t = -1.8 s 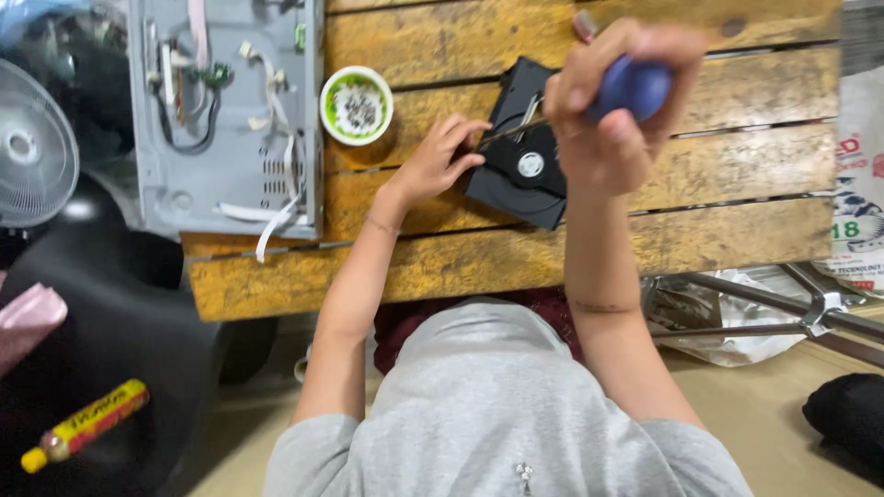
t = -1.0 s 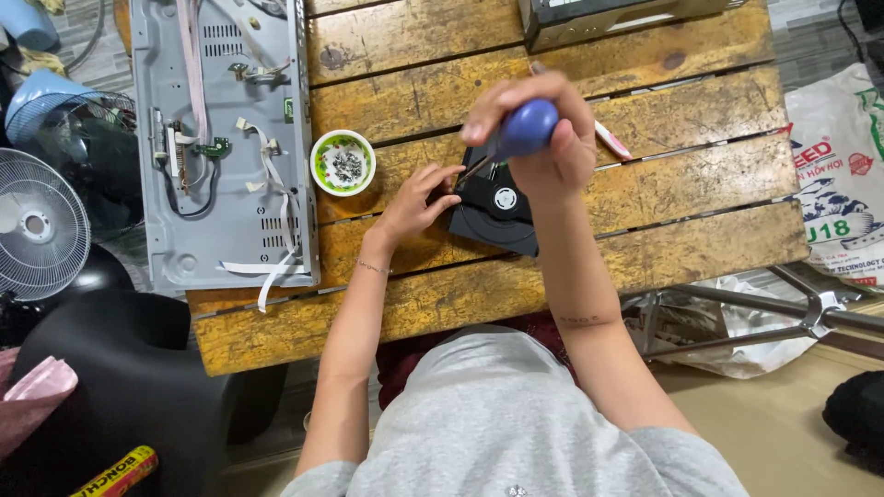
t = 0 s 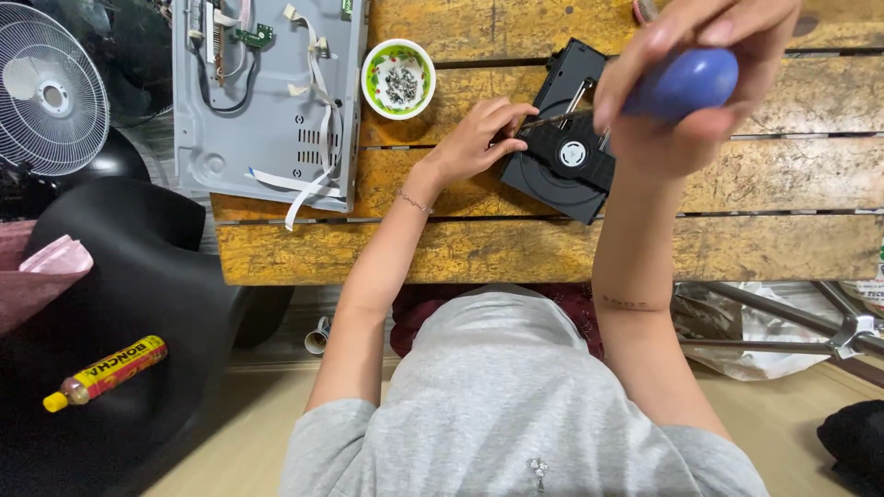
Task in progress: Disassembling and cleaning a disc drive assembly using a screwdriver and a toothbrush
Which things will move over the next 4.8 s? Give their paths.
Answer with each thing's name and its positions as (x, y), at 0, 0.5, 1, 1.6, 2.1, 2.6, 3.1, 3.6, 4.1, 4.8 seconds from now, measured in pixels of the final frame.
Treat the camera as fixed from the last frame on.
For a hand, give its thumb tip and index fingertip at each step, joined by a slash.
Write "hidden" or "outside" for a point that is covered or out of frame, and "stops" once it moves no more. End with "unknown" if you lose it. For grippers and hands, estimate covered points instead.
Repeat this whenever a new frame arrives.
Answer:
blue-handled screwdriver: (680, 84) (686, 111) (694, 100) (659, 108) (692, 74) (692, 100) (735, 141) (740, 170) (736, 158) (727, 165)
right hand: (717, 117)/(707, 49) (672, 170)/(703, 80) (679, 143)/(700, 70) (635, 165)/(660, 79) (792, 144)/(677, 37) (831, 106)/(651, 97) (702, 171)/(695, 151) (803, 196)/(787, 183) (774, 174)/(763, 163) (762, 178)/(750, 163)

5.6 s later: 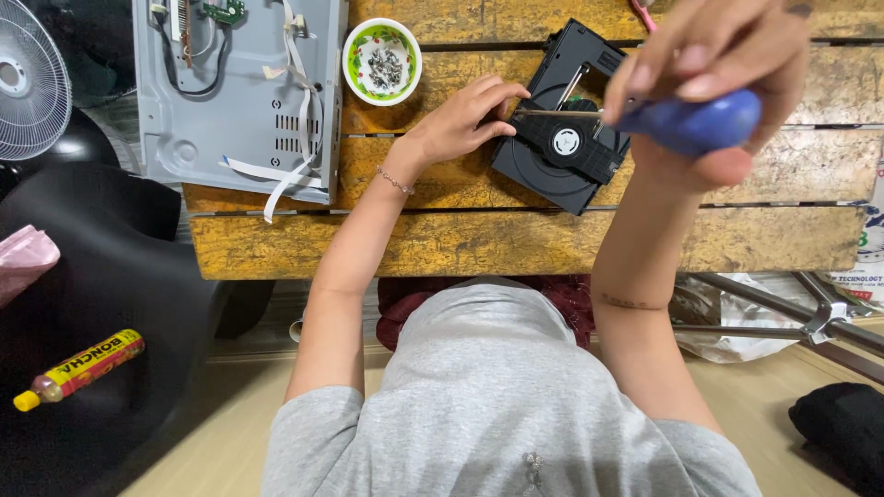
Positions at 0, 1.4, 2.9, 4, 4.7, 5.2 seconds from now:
blue-handled screwdriver: (684, 121) (758, 80) (584, 153) (557, 143) (802, 232) (869, 299)
left hand: (516, 131)/(528, 98) (518, 132)/(529, 99) (513, 115)/(513, 111) (414, 78)/(410, 66) (461, 84)/(461, 44) (571, 178)/(593, 148)
right hand: (738, 175)/(692, 87) (835, 149)/(777, 43) (553, 165)/(574, 99) (533, 153)/(544, 104) (763, 183)/(803, 170) outside

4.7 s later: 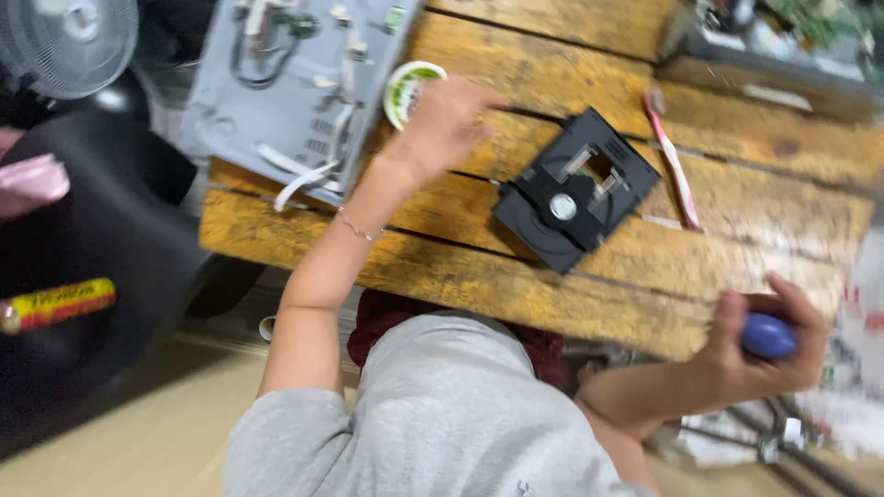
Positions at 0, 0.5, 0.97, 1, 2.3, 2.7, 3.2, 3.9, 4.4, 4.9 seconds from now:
blue-handled screwdriver: (767, 335) (815, 409) (807, 385) (806, 385) (809, 360) (808, 335) (807, 302) (834, 325) (826, 393) (710, 371)
black plastic disc clamp bar: (562, 207) (562, 207) (562, 207) (562, 207) (562, 207) (562, 207) (562, 207) (562, 207) (562, 207) (641, 230)
left hand: (493, 134)/(502, 101) (572, 242)/(597, 220) (574, 239)/(579, 224) (574, 239)/(579, 224) (573, 245)/(604, 219) (581, 240)/(585, 226) (582, 242)/(581, 229) (587, 238)/(583, 227) (591, 238)/(591, 226) (603, 244)/(638, 224)
right hand: (739, 284)/(775, 280) (865, 440)/(852, 416) (860, 397)/(825, 381) (862, 397)/(819, 381) (858, 405)/(831, 355) outside/(864, 315) (883, 356)/(848, 282) outside (874, 486)/(830, 382) (677, 324)/(686, 335)

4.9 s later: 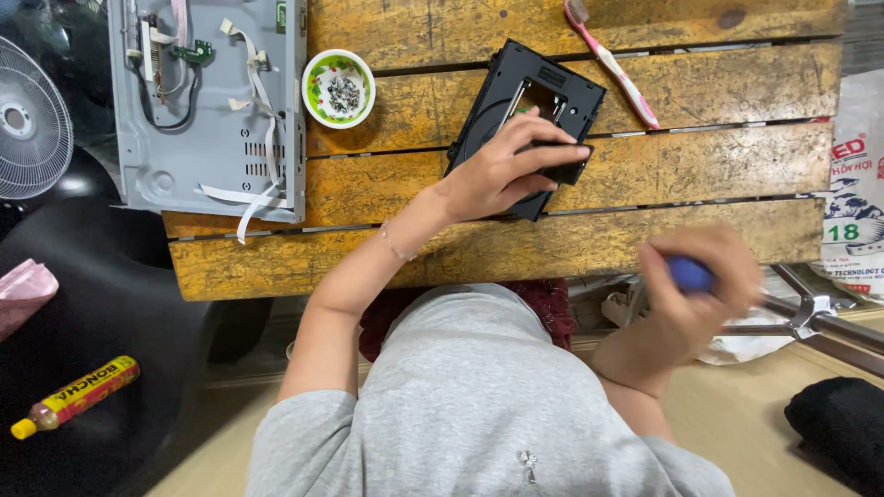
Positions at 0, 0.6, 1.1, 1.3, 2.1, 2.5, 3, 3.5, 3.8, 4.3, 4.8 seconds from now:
blue-handled screwdriver: (688, 275) (616, 234) (589, 225) (592, 220) (583, 229) (578, 242) (573, 248) (584, 260) (618, 265) (712, 294) (732, 249)
black plastic disc clamp bar: (552, 160) (549, 222) (529, 239) (528, 236) (525, 255) (511, 266) (506, 255) (521, 252) (544, 268) (470, 197) (441, 185)
left hand: (555, 181)/(579, 149) (537, 222)/(568, 195) (527, 189)/(549, 189) (524, 190)/(549, 190) (536, 225)/(542, 226) (502, 194)/(503, 191) (347, 103)/(337, 105) (433, 166)/(447, 144) (535, 294)/(540, 275) (488, 206)/(484, 190) (452, 190)/(440, 172)
right hand: (646, 238)/(656, 246) (569, 211)/(578, 196) (542, 209)/(552, 190) (546, 204)/(555, 187) (536, 235)/(545, 224) (526, 255)/(537, 246) (521, 250)/(534, 245) (532, 250)/(544, 245) (557, 254)/(568, 241) (664, 270)/(675, 261) (688, 229)/(693, 224)

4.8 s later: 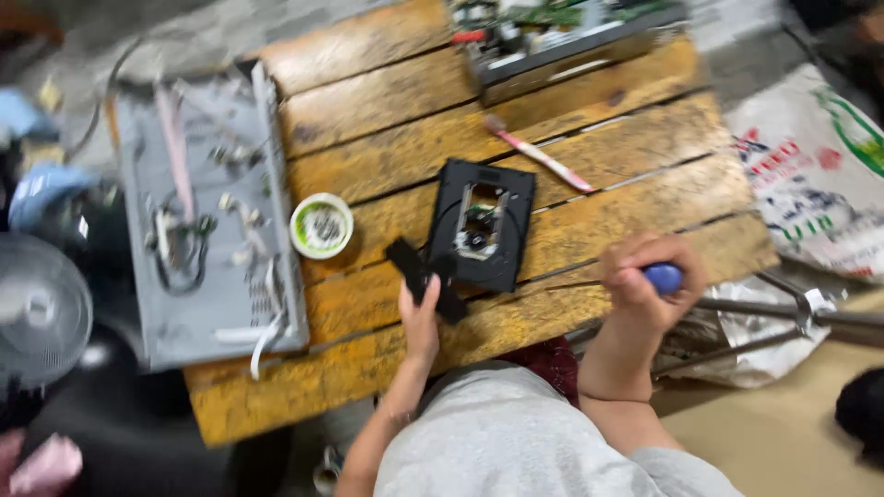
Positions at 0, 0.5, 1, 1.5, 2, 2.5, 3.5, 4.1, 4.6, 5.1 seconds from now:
blue-handled screwdriver: (659, 279) (653, 318) (576, 322) (707, 275) (653, 203) (642, 189) (622, 195) (617, 201) stops
black disc drive assembly: (481, 224) (481, 224) (481, 224) (481, 224) (481, 224) (481, 224) (471, 247) (445, 255) stops
black plastic disc clamp bar: (425, 277) (307, 234) (259, 290) (394, 283) (460, 305) (510, 276) (455, 300) (425, 318) (417, 315) (420, 281)
left hand: (434, 280)/(421, 267) (316, 244)/(306, 238) (253, 294)/(247, 281) (400, 292)/(400, 271) (464, 316)/(471, 294) (520, 289)/(502, 282) (467, 309)/(453, 306) (431, 325)/(429, 319) (385, 291)/(416, 270) (362, 261)/(411, 223)
right hand: (618, 272)/(624, 266) (669, 284)/(686, 298) (594, 308)/(631, 295) (768, 273)/(755, 265) (666, 209)/(687, 210) (647, 196)/(670, 192) (614, 206)/(632, 192) (579, 194)/(578, 193) (531, 187)/(545, 176) (539, 171)/(559, 157)

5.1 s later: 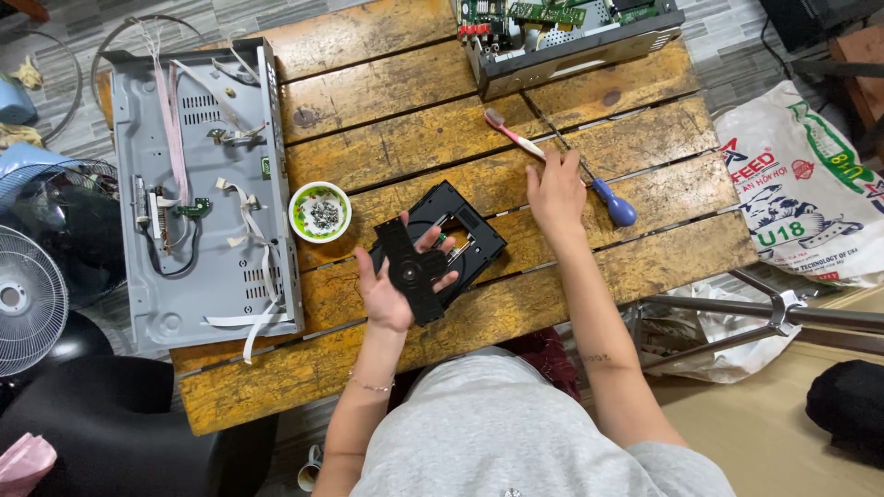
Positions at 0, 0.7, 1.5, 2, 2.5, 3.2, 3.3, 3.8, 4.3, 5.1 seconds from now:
pink and white toothbrush: (533, 148) (471, 235) (484, 227) (453, 264) (453, 258) (430, 271) (435, 262) (423, 253) (399, 279) (432, 280)
black plastic disc clamp bar: (412, 271) (430, 267) (424, 269) (426, 280) (418, 281) (397, 273) (399, 273) (404, 274) (366, 269) (366, 272)
left hand: (354, 249)/(404, 213) (405, 232)/(440, 217) (382, 238)/(440, 223) (384, 243)/(433, 248) (371, 254)/(425, 252) (339, 251)/(392, 220) (341, 245)/(380, 231) (343, 230)/(377, 215) (299, 272)/(352, 226) (323, 269)/(355, 230)
right hand: (529, 168)/(548, 155) (497, 247)/(492, 241) (501, 238)/(495, 234) (494, 265)/(474, 262) (496, 261)/(467, 260) (459, 271)/(442, 265) (470, 266)/(450, 261) (459, 263)/(442, 256) (436, 291)/(423, 283) (480, 291)/(449, 283)

